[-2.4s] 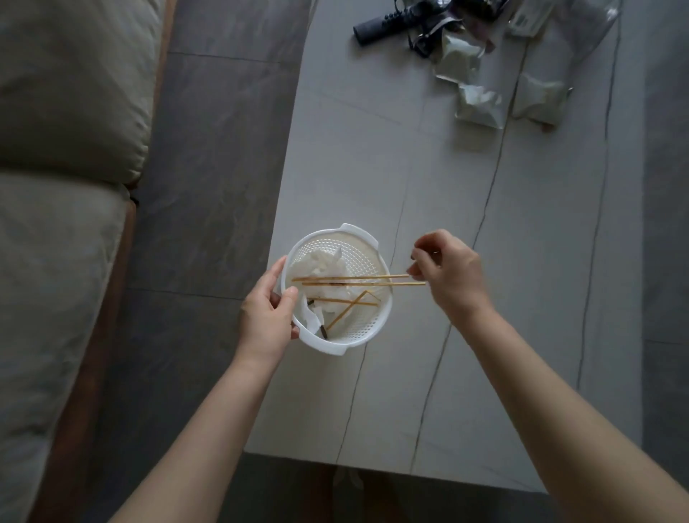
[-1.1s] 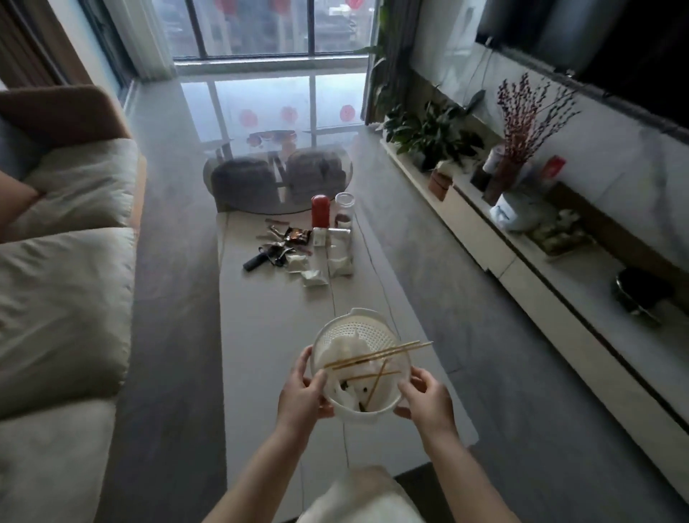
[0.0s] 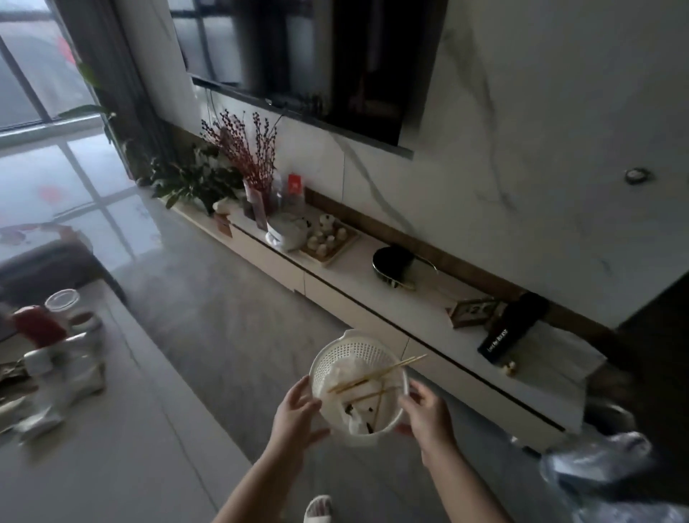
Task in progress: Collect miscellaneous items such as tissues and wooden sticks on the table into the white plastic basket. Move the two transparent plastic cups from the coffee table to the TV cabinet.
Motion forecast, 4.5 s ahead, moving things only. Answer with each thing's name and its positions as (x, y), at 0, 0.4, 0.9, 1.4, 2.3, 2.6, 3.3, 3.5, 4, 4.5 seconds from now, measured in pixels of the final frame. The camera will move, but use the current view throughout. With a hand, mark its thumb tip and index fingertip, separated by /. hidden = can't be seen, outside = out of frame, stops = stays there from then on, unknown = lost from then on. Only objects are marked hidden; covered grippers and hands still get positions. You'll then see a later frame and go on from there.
white plastic basket: (358, 388) (399, 323) (438, 305) (441, 317) (438, 311) (435, 297) (435, 297) hidden hidden hidden
pair of long wooden sticks: (377, 374) (413, 314) (451, 296) (450, 307) (444, 304) (447, 287) hidden hidden hidden hidden
left hand: (320, 403)/(313, 376) (366, 323)/(363, 308) (412, 302)/(406, 294) (423, 315)/(422, 315) (419, 315)/(412, 314) (418, 299)/(412, 301) (319, 278)/(317, 294) (269, 279)/(267, 297) (163, 299)/(164, 315) (105, 279)/(111, 293)
right hand: (398, 397)/(397, 379) (431, 335)/(430, 322) (465, 315)/(465, 309) (462, 324)/(463, 321) (453, 318)/(457, 313) (437, 298)/(436, 295) (335, 266)/(334, 264) (289, 263)/(289, 261) (195, 278)/(195, 275) (134, 261)/(133, 261)

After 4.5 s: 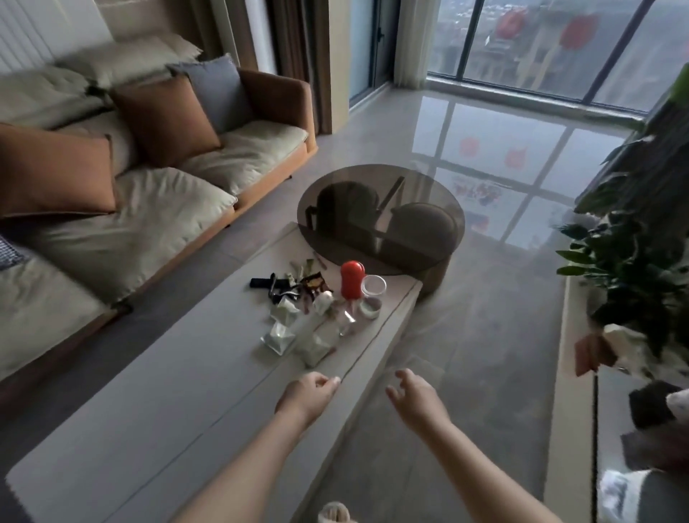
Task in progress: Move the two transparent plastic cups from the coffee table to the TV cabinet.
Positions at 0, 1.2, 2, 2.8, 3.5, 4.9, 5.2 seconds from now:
transparent plastic cup with pale contents: (334, 311) (332, 304) (347, 303) (407, 308) (549, 452) outside outside
transparent plastic cup with dark contents: (372, 295) (370, 290) (371, 304) (431, 326) (573, 500) outside outside
left hand: (338, 377)/(333, 387) (357, 324)/(353, 309) (342, 292)/(336, 290) (412, 316)/(404, 292) (558, 475)/(565, 433) outside outside
right hand: (387, 384)/(395, 372) (363, 294)/(372, 270) (363, 303)/(376, 281) (420, 321)/(444, 303) (562, 486)/(613, 485) outside outside

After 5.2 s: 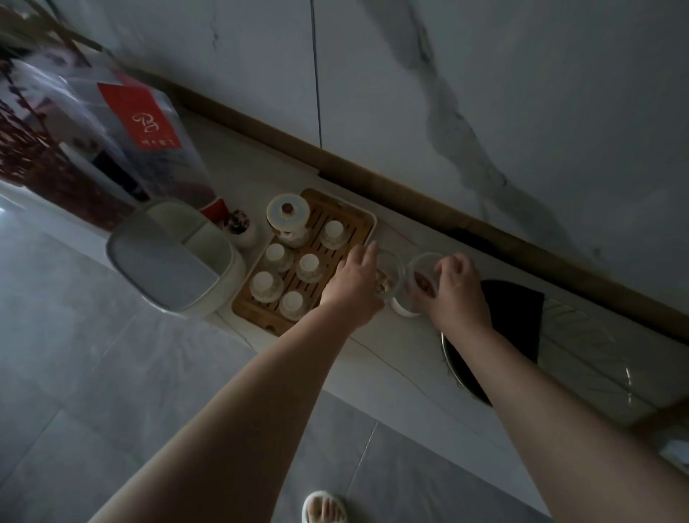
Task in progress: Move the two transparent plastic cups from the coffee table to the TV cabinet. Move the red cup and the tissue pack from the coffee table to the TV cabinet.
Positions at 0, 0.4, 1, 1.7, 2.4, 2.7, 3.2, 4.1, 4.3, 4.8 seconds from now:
red lidded cup: outside outside outside outside outside outside outside outside outside (26, 517)
left hand: (379, 300)/(374, 236) (363, 330)/(360, 266) (131, 467)/(133, 427) outside outside outside outside outside outside outside
right hand: (408, 286)/(439, 273) (411, 319)/(423, 277) (142, 456)/(158, 406) outside outside outside outside outside outside outside

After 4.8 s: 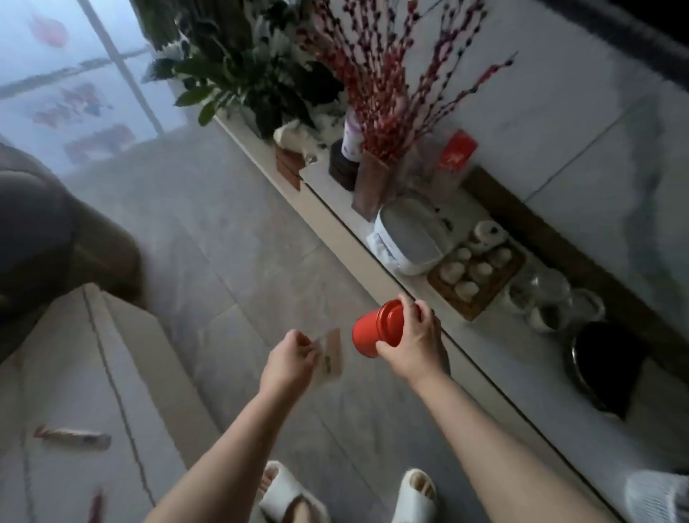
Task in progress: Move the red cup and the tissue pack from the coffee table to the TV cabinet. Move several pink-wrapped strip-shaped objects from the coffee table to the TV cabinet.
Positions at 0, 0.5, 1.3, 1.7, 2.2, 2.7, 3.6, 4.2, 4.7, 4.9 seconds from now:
red lidded cup: (380, 329) (551, 393) (535, 334) (529, 331) (529, 329) (538, 334) stops
white square packet: (326, 357) (508, 386) (506, 325) (495, 321) (491, 318) (540, 339) (586, 370) (586, 370) hidden hidden
left hand: (316, 346)/(307, 348) (504, 373)/(506, 373) (510, 318)/(510, 319) (500, 315)/(497, 314) (501, 318)/(493, 314) (558, 339)/(556, 339) (603, 386)/(605, 387) (528, 410)/(515, 404) (389, 419)/(381, 417) (316, 446)/(310, 446)
right hand: (378, 341)/(403, 292) (572, 408)/(611, 371) (545, 335)/(576, 313) (536, 331)/(569, 310) (533, 334)/(565, 313) (585, 379)/(601, 365) (635, 442)/(629, 432) (546, 413)/(537, 400) (408, 406)/(407, 395) (335, 427)/(338, 414)

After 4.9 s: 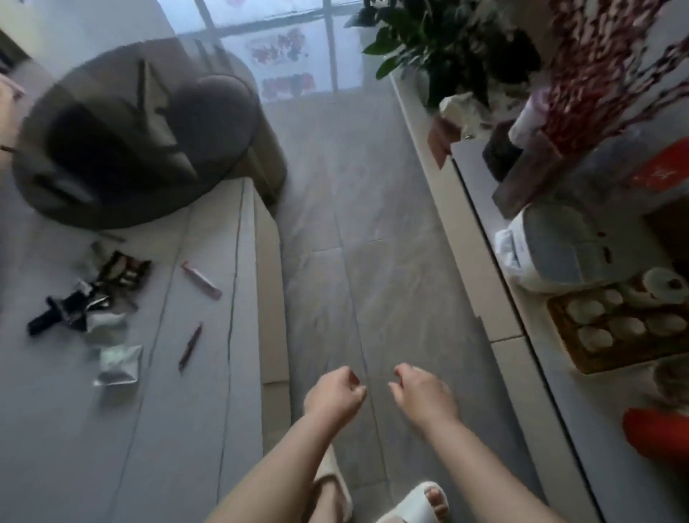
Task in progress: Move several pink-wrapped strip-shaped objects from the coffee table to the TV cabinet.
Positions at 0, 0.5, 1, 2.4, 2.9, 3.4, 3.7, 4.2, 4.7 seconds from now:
white square packet: (118, 364) (118, 364) (118, 364) (118, 364) (116, 356) (130, 359) (137, 356) (60, 322) (63, 269)
thin dark pink stick packet: (191, 347) (191, 347) (191, 347) (151, 339) (105, 353) (119, 355) (129, 352) (46, 320) (45, 255)
pink and white stick packet: (201, 279) (201, 279) (201, 279) (120, 301) (119, 305) (145, 311) (161, 323) (126, 292) (180, 260)
thin dark pink stick packet: hidden (132, 298) (132, 298) (132, 298) (143, 306) (154, 315) (162, 321) (120, 289) (174, 248)
left hand: (364, 382)/(358, 380) (203, 379)/(204, 383) (149, 359)/(152, 360) (149, 345)/(149, 345) (111, 356)/(107, 361) (124, 361)/(101, 375) (136, 358)/(125, 370) (61, 315)/(67, 331) (53, 256)/(77, 280)
right hand: (388, 376)/(395, 368) (216, 353)/(230, 346) (167, 313)/(178, 308) (126, 301)/(132, 299) (129, 307)/(108, 301) (151, 319)/(156, 317) (152, 331)/(151, 329) (104, 299)/(106, 290) (159, 248)/(156, 252)

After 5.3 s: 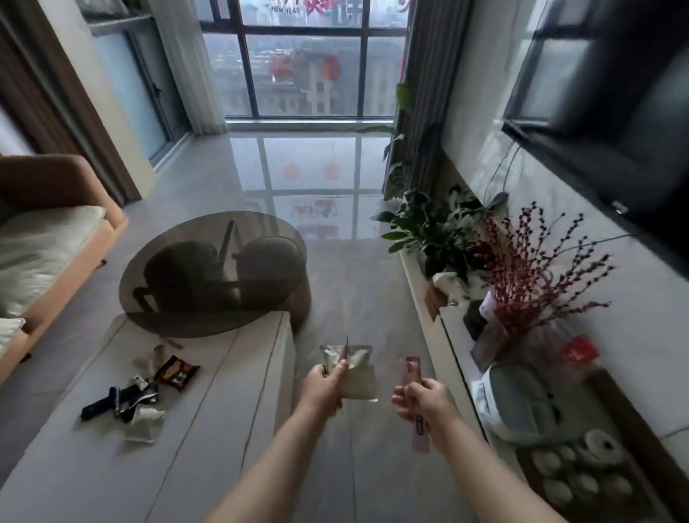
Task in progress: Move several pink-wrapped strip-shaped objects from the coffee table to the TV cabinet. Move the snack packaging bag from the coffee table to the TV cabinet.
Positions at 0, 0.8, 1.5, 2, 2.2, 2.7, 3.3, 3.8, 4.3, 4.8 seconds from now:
white square packet: (351, 372) (563, 502) outside outside outside outside outside outside hidden hidden
thin dark pink stick packet: (344, 352) (573, 477) outside outside outside outside hidden hidden hidden hidden
pink and white stick packet: (417, 403) outside outside outside outside outside hidden hidden hidden hidden
thin dark pink stick packet: (407, 386) outside outside outside outside outside outside hidden hidden hidden
left hand: (344, 360)/(340, 376) (577, 496)/(555, 490) outside outside outside outside outside outside (283, 476)/(271, 482) (185, 450)/(181, 465)
right hand: (405, 391)/(399, 389) outside outside outside outside outside outside outside (324, 456)/(331, 453) (220, 411)/(229, 403)

